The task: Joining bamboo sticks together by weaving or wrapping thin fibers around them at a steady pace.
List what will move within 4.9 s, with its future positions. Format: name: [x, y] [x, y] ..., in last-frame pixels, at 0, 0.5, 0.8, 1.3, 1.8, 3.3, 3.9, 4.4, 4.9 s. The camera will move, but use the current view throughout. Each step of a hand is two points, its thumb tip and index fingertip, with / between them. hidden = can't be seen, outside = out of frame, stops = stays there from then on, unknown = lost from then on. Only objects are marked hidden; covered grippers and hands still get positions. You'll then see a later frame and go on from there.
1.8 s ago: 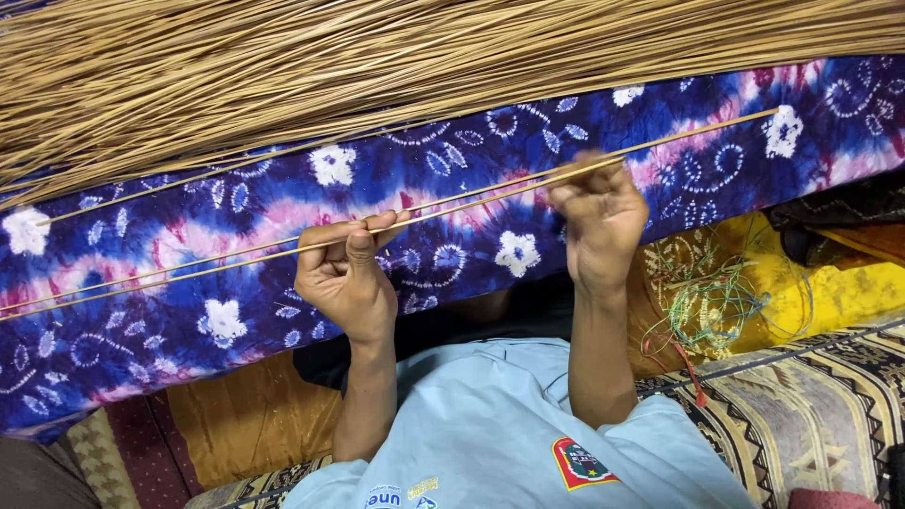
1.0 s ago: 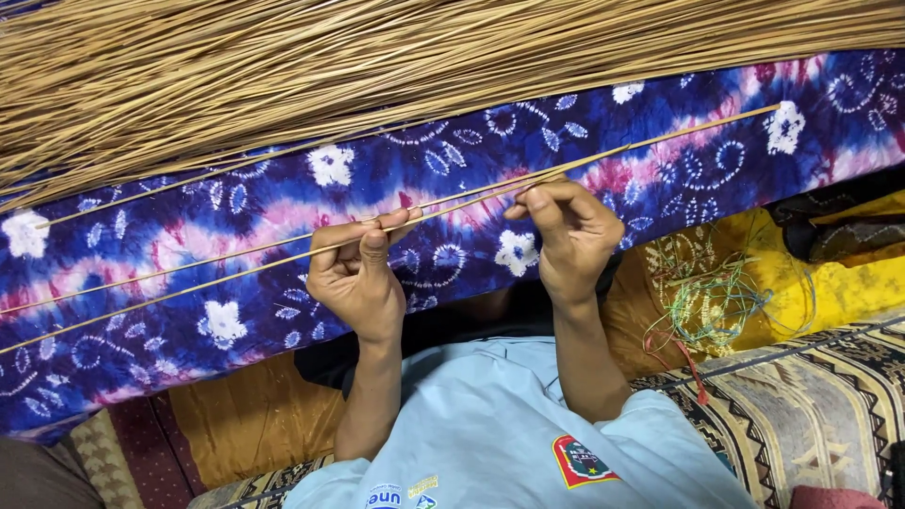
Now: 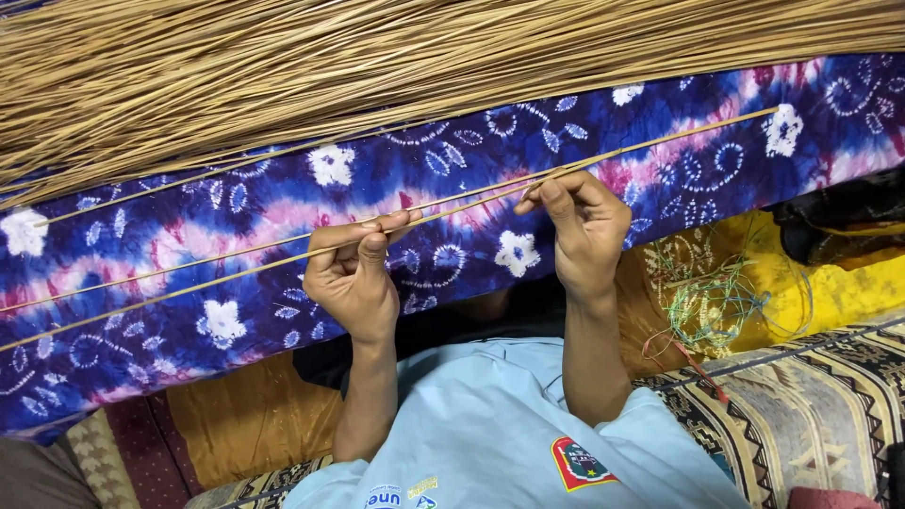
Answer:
long thin bamboo stick: [308, 254] [294, 252] [298, 252] [298, 250] [302, 250] [311, 269] [322, 273] [325, 269] [331, 257]
left hand: [374, 231]/[373, 232] [345, 234]/[347, 235] [351, 234]/[350, 236] [340, 232]/[344, 233] [357, 228]/[358, 232] [385, 242]/[380, 241] [399, 249]/[394, 246] [395, 248]/[391, 244] [399, 236]/[396, 232]
right hand: [546, 182]/[532, 198] [570, 170]/[589, 134] [581, 170]/[559, 176] [585, 164]/[575, 170] [531, 185]/[520, 193] [540, 192]/[538, 189] [549, 192]/[549, 201] [539, 204]/[545, 211] [499, 223]/[481, 214]

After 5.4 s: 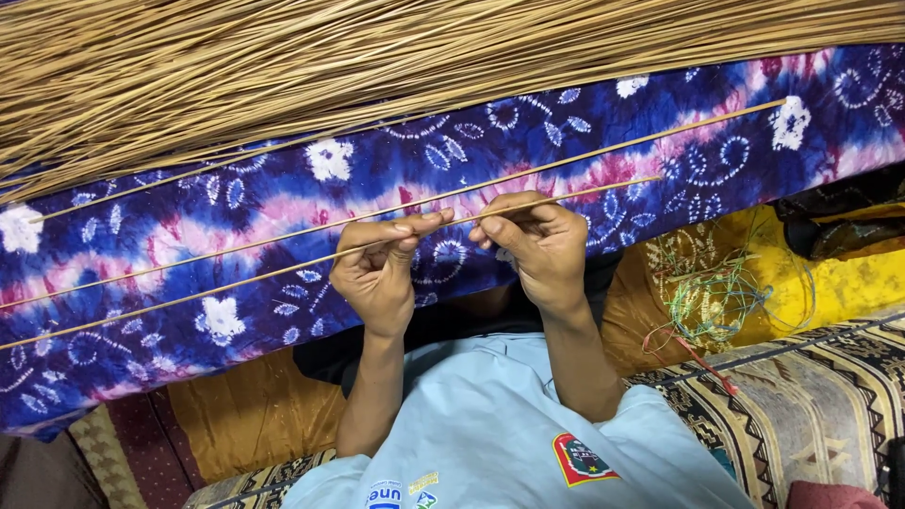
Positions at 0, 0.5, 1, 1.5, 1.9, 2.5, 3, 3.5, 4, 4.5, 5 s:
long thin bamboo stick: [334, 254] [338, 255] [333, 254] [328, 271] [338, 269] [361, 265] [365, 257] [366, 250] [367, 246] [341, 245] [300, 259]
left hand: [412, 233]/[409, 234] [413, 237]/[410, 235] [411, 232]/[410, 230] [423, 236]/[435, 237] [419, 241]/[440, 237] [376, 256]/[415, 241] [373, 255]/[414, 240] [354, 254]/[398, 237] [344, 251]/[392, 231] [335, 236]/[380, 223] [414, 225]/[397, 218]
right hand: [488, 222]/[488, 215] [476, 234]/[480, 233] [486, 233]/[475, 249] [485, 205]/[476, 219] [487, 213]/[479, 222] [490, 216]/[487, 221] [465, 244]/[467, 254] [452, 298]/[458, 301] [472, 237]/[476, 207] [551, 174]/[533, 175] [503, 202]/[494, 207]

